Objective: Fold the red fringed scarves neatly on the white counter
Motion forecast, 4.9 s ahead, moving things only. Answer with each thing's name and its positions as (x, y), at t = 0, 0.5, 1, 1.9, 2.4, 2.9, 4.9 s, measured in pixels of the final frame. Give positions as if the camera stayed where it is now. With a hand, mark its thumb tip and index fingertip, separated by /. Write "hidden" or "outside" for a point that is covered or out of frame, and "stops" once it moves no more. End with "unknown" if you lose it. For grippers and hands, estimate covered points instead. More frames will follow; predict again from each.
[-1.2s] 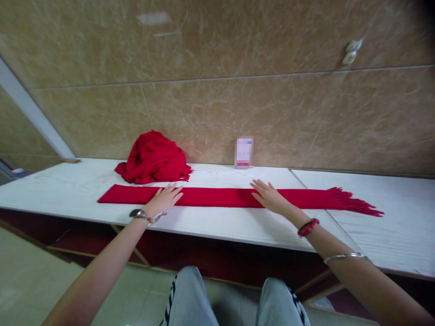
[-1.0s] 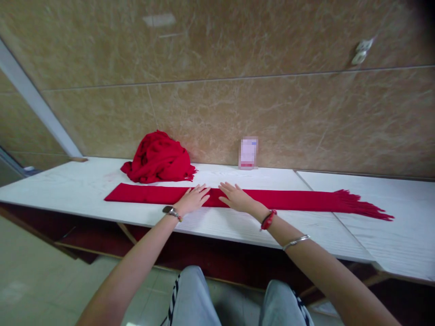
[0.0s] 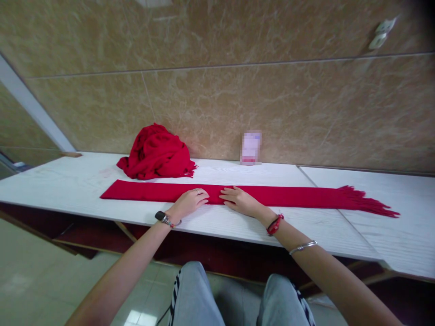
left hand: (208, 200)/(209, 199) (203, 200)/(210, 199) (204, 202)/(211, 201) (170, 197)/(172, 188) (110, 191)/(100, 187) (115, 193)/(111, 190) (206, 187)/(205, 185)
right hand: (225, 203)/(218, 198) (230, 200)/(222, 197) (225, 205)/(217, 199) (186, 199)/(187, 188) stops

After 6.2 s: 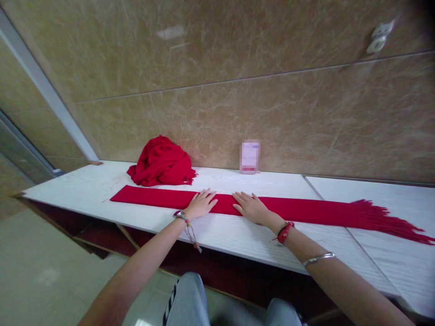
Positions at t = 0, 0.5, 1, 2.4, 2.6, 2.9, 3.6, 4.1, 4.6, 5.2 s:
left hand: (217, 201)/(217, 193) (187, 202)/(189, 194) (170, 206)/(176, 204) (159, 205)/(164, 208) (171, 198)/(178, 197) (186, 203)/(190, 194) (226, 192)/(228, 184) (262, 203)/(265, 194) (262, 203)/(265, 194) (352, 215)/(352, 206)
right hand: (234, 203)/(232, 192) (206, 205)/(205, 194) (200, 207)/(198, 208) (186, 211)/(183, 211) (185, 210)/(183, 202) (203, 206)/(205, 196) (283, 205)/(280, 196) (354, 215)/(339, 208) (340, 199)/(331, 194) (365, 202)/(354, 204)

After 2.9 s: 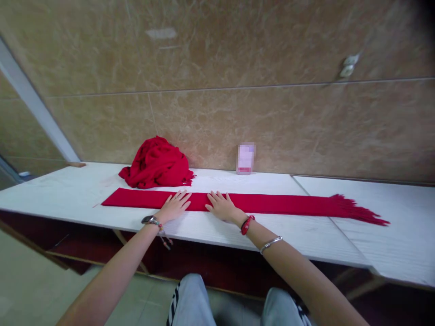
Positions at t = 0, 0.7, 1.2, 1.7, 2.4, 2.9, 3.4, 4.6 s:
long folded red fringed scarf: (235, 203) (235, 203) (235, 203) (235, 203) (241, 201) (245, 199) stops
left hand: (189, 204)/(192, 195) (228, 191)/(228, 184) (261, 200)/(262, 192) (261, 200)/(262, 192) (335, 206)/(333, 199) stops
right hand: (207, 206)/(207, 196) (280, 200)/(275, 193) (334, 206)/(322, 202) (323, 194)/(316, 189) (342, 195)/(333, 197) unknown

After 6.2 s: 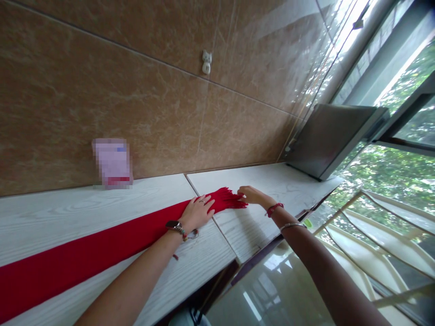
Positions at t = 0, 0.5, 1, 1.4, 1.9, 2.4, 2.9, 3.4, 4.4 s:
right hand: (242, 197)/(238, 199) (238, 204)/(234, 207) (231, 205)/(227, 209) (243, 197)/(239, 200) (240, 201)/(237, 207) (237, 205)/(233, 210) (220, 205)/(216, 192) (216, 192)/(212, 186) (228, 196)/(223, 191)

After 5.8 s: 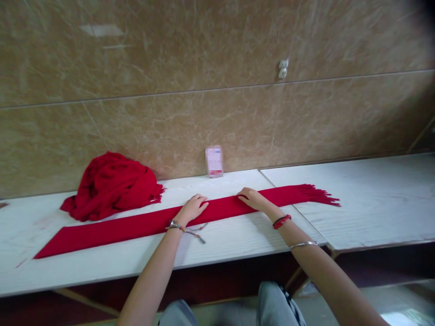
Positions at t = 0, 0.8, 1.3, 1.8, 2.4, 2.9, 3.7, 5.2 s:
long folded red fringed scarf: (216, 209) (215, 213) (215, 214) (215, 213) (216, 212) (210, 214) (205, 216) (206, 215)
left hand: (207, 203)/(209, 200) (203, 202)/(203, 205) (204, 204)/(203, 206) (203, 204)/(201, 206) (206, 204)/(205, 205) (181, 211)/(180, 210) (113, 230)/(121, 224) (158, 230)/(160, 216)
right hand: (238, 197)/(235, 198) (240, 196)/(238, 197) (241, 201)/(238, 199) (270, 198)/(268, 193) (255, 195)/(249, 191) (229, 206)/(224, 201) (172, 218)/(170, 212) (173, 232)/(167, 221)

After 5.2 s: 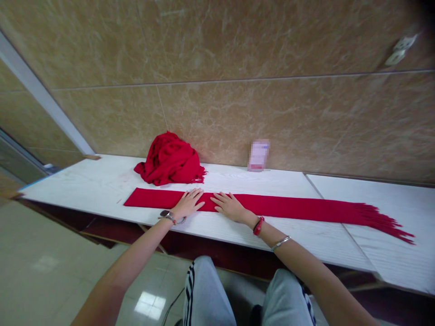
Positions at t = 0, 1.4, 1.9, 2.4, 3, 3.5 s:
long folded red fringed scarf: (246, 204) (240, 205) (242, 206) (256, 200) (267, 200) (313, 200)
left hand: (203, 204)/(204, 193) (144, 194)/(138, 194) (180, 183)/(174, 171) (215, 182)/(213, 169) (233, 199)/(233, 187) (258, 204)/(258, 183)
right hand: (216, 209)/(211, 199) (186, 201)/(182, 200) (194, 181)/(192, 188) (237, 182)/(236, 180) (266, 188)/(267, 178) (394, 184)/(399, 174)

